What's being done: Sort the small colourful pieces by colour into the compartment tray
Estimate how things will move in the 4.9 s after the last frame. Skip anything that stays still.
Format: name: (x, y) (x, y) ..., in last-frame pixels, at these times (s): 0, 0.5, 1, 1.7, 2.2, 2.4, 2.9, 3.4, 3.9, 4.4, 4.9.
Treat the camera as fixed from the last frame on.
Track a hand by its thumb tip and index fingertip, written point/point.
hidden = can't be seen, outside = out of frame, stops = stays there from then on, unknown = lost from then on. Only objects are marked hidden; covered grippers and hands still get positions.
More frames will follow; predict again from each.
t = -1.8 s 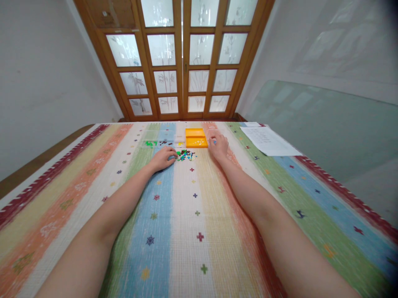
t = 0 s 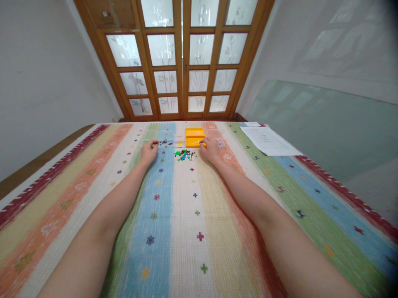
small green piece: (175, 155) (175, 155) (175, 155) (175, 155) (175, 155) (175, 155) (175, 152) (174, 152) (167, 146) (145, 142) hidden
left hand: (157, 146)/(159, 143) (176, 158)/(178, 160) (175, 158)/(179, 160) (166, 147)/(170, 147) unknown

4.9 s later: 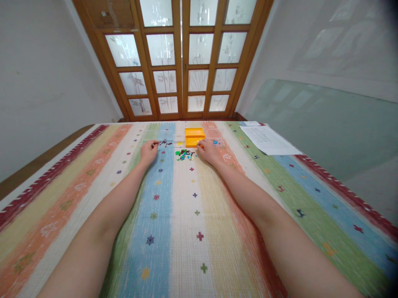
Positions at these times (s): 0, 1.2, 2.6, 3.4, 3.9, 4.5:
small green piece: (178, 152) (178, 152) (176, 152) (144, 142) hidden hidden
left hand: (157, 146)/(160, 144) (171, 157)/(174, 157) (174, 156)/(176, 157) (143, 144)/(144, 142) (146, 145)/(148, 141) (171, 157)/(173, 157)

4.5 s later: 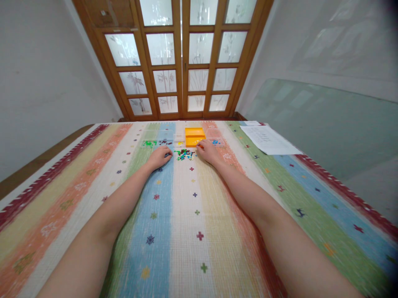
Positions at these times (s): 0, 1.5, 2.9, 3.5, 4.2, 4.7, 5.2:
left hand: (171, 156)/(173, 157) (153, 143)/(155, 141) (173, 157)/(178, 155) (158, 145)/(160, 139) (156, 145)/(156, 139) (170, 152)/(174, 147) (177, 158)/(181, 153)
right hand: (199, 147)/(197, 149) (199, 147)/(197, 148) (199, 147)/(197, 149) (198, 147)/(197, 148) (198, 147)/(196, 148) (184, 158)/(180, 152) (187, 151)/(182, 150)

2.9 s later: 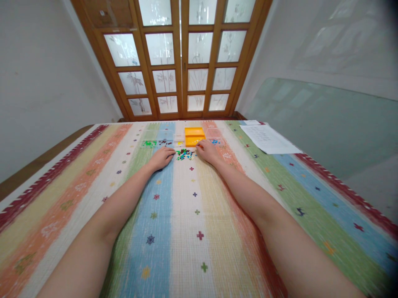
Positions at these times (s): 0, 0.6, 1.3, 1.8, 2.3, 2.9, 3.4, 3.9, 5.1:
left hand: (173, 157)/(178, 155) (158, 145)/(160, 139) (156, 145)/(155, 139) (170, 152)/(174, 147) (177, 157)/(181, 153) (177, 157)/(183, 155) (164, 147)/(169, 140) unknown
right hand: (198, 147)/(197, 149) (198, 147)/(196, 148) (197, 147)/(196, 148) (184, 157)/(180, 152) (187, 150)/(182, 150) (189, 148)/(188, 152) (189, 149)/(189, 153) (186, 157)/(182, 157) (186, 160)/(182, 161)

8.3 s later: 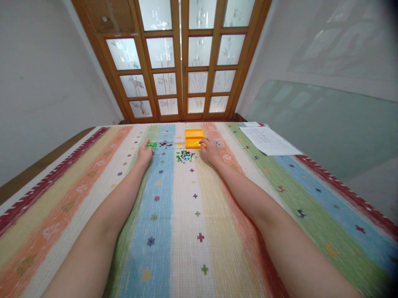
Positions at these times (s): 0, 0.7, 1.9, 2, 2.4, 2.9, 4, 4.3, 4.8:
left hand: (152, 149)/(151, 141) (174, 160)/(181, 159) (171, 156)/(177, 154) (166, 152)/(172, 149) (149, 148)/(151, 144) (149, 150)/(151, 145) (176, 159)/(182, 158) (174, 158)/(180, 157) (171, 157)/(177, 158)

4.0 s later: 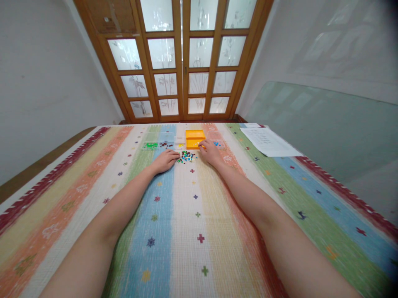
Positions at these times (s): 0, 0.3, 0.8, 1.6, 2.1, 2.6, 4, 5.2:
left hand: (176, 160)/(183, 158) (174, 159)/(180, 158) (172, 157)/(177, 158) (171, 156)/(176, 156) (169, 155)/(174, 155) (169, 156)/(172, 156) (172, 156)/(177, 157) (174, 158)/(179, 155)

